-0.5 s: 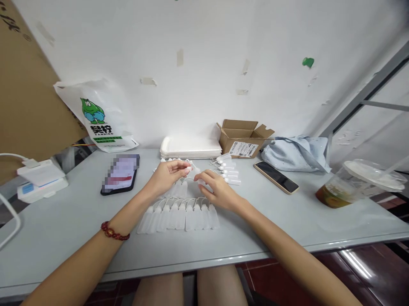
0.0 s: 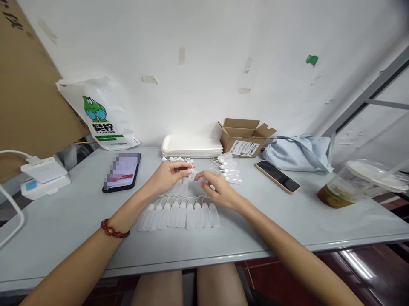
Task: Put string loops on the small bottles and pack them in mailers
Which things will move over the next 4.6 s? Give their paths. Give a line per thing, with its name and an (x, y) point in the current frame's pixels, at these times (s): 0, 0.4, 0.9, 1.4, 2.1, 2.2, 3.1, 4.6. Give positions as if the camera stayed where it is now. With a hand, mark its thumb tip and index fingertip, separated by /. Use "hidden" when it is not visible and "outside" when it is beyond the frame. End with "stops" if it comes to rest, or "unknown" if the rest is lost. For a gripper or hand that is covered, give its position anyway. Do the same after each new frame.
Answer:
small translucent bottle: (194, 174) (200, 174) (200, 175) (201, 176) (203, 173) (202, 174) (202, 170) (202, 175)
left hand: (195, 171)/(196, 169) (197, 173)/(198, 173) (198, 170)/(199, 175) (200, 175)/(199, 181) (202, 177)/(204, 176) (201, 175)/(202, 177) (198, 170)/(197, 171) (202, 172)/(197, 178)
right hand: (204, 183)/(195, 182) (203, 174)/(200, 171) (203, 173)/(199, 173) (204, 174)/(201, 174) (206, 169)/(207, 171) (206, 170)/(207, 171) (208, 167)/(207, 167) (206, 169)/(205, 175)

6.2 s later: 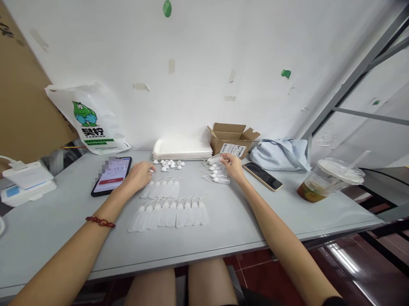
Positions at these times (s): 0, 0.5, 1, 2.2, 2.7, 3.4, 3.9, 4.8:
small translucent bottle: (176, 189) (176, 189) (178, 188) (187, 180) (186, 177) (186, 178) (187, 178) (193, 173)
small white cap: (151, 171) (156, 168) (170, 168) (182, 170) (181, 167) (181, 170) (182, 169) (184, 174)
left hand: (151, 172)/(156, 172) (158, 172)/(160, 169) (176, 172)/(174, 168) (185, 171)/(187, 168) (182, 164)/(186, 166) (182, 168)/(182, 161) (182, 169)/(182, 160) (187, 173)/(187, 183)
right hand: (220, 160)/(219, 157) (200, 169)/(195, 167) (177, 192)/(173, 194) (191, 190)/(185, 192) (189, 179)/(188, 184) (190, 179)/(191, 182) (192, 179)/(195, 178) (194, 173)/(192, 170)

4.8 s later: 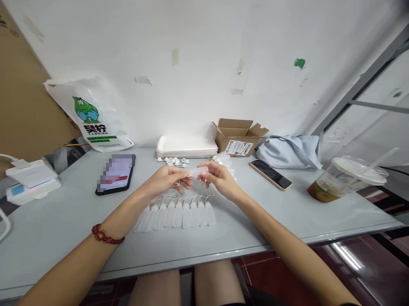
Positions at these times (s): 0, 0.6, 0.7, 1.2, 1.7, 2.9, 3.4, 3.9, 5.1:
small translucent bottle: (199, 172) (198, 173) (199, 172) (198, 173) (196, 177) (224, 157) stops
small translucent bottle: (210, 214) (210, 214) (210, 214) (210, 214) (210, 214) (210, 214) (210, 214) (210, 214) (200, 183)
small white cap: (190, 173) (191, 175) (192, 174) (191, 174) (190, 179) (216, 159) (215, 159) hidden hidden
small white cap: hidden hidden hidden hidden hidden hidden (164, 167) (163, 166) (191, 173)
left hand: (192, 172)/(193, 182) (195, 173)/(194, 185) (195, 173)/(195, 185) (193, 177)/(191, 183) (191, 180)/(188, 186) (167, 168)/(174, 170) (163, 168)/(170, 168) (161, 168)/(166, 166) (192, 173)/(192, 170)
right hand: (200, 172)/(198, 168) (204, 168)/(200, 169) (204, 169)/(199, 169) (204, 169)/(203, 174) (200, 174)/(205, 184) (232, 162)/(229, 158) (231, 163)/(229, 159) (215, 189)/(218, 192) (199, 183)/(205, 191)

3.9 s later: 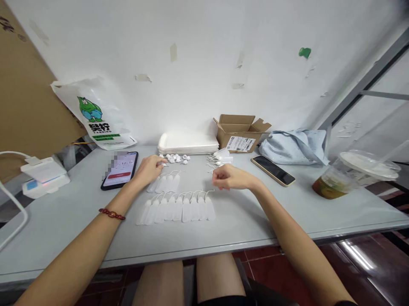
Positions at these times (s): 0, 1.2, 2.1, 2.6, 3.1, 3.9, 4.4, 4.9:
small translucent bottle: (210, 209) (200, 179) (196, 174) (195, 171) (196, 174) (195, 173) (194, 172) (197, 169)
small white cap: (164, 163) (191, 169) (194, 169) (190, 165) (191, 165) (190, 165) (190, 164) (190, 169)
left hand: (163, 165)/(167, 162) (192, 169)/(192, 166) (194, 168)/(194, 165) (191, 165)/(190, 163) (190, 165)/(191, 162) (191, 167)/(190, 161) (191, 164)/(192, 166) (192, 166)/(190, 175)
right hand: (215, 185)/(218, 187) (198, 178)/(205, 186) (195, 175)/(196, 183) (195, 178)/(194, 179) (198, 174)/(192, 178) (197, 178)/(195, 180) (197, 178)/(192, 176) (200, 171)/(201, 167)

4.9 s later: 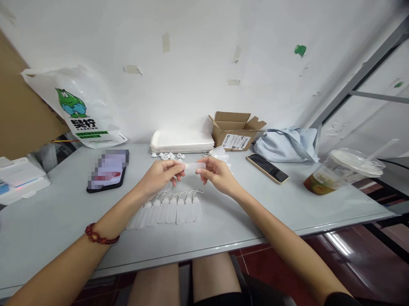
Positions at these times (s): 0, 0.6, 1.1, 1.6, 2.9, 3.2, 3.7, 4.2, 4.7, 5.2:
small translucent bottle: (192, 168) (194, 169) (195, 170) (195, 171) (220, 154) (218, 154) (219, 152) hidden hidden hidden
small translucent bottle: (197, 210) (197, 210) (197, 210) (197, 210) (197, 210) (197, 210) (197, 210) (197, 210) (200, 210) (199, 177)
small white cap: (185, 169) (187, 170) (186, 169) (187, 172) (212, 155) (211, 154) hidden hidden hidden hidden
small white cap: hidden hidden hidden hidden hidden (157, 159) (153, 161) (157, 157) (176, 164) (182, 170)
left hand: (187, 165)/(186, 175) (188, 164)/(188, 173) (190, 171)/(190, 171) (192, 169)/(189, 179) (154, 160)/(159, 157) (156, 162)/(161, 158) (155, 163)/(157, 160) (161, 160)/(159, 157) (181, 165)/(178, 162) (185, 169)/(184, 167)
right hand: (196, 171)/(196, 166) (199, 167)/(197, 169) (199, 166)/(199, 171) (199, 166)/(199, 172) (229, 153)/(226, 152) (226, 156)/(223, 154) (227, 162)/(225, 158) (216, 160)/(213, 159) (203, 219)/(196, 222) (200, 182)/(200, 181)

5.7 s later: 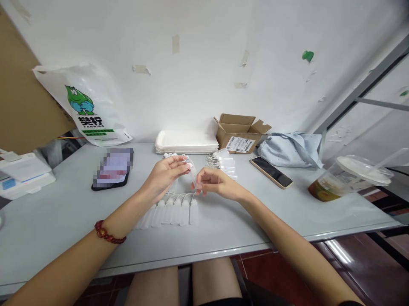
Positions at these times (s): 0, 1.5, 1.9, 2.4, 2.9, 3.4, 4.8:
small translucent bottle: (194, 177) (198, 173) (198, 172) (199, 173) (200, 172) (200, 171) (200, 176)
small white cap: (190, 167) (192, 173) (192, 171) (192, 172) (195, 171) (194, 171) (195, 178)
left hand: (191, 165)/(188, 159) (198, 170)/(196, 178) (194, 169)/(194, 175) (197, 176)/(195, 170) (199, 173)/(197, 178) (197, 168)/(192, 182) (198, 180)/(196, 186)
right hand: (198, 187)/(201, 185) (204, 166)/(203, 173) (204, 164)/(203, 171) (204, 164)/(202, 173) (206, 163)/(204, 171) (205, 164)/(207, 168) (202, 170)/(207, 177)

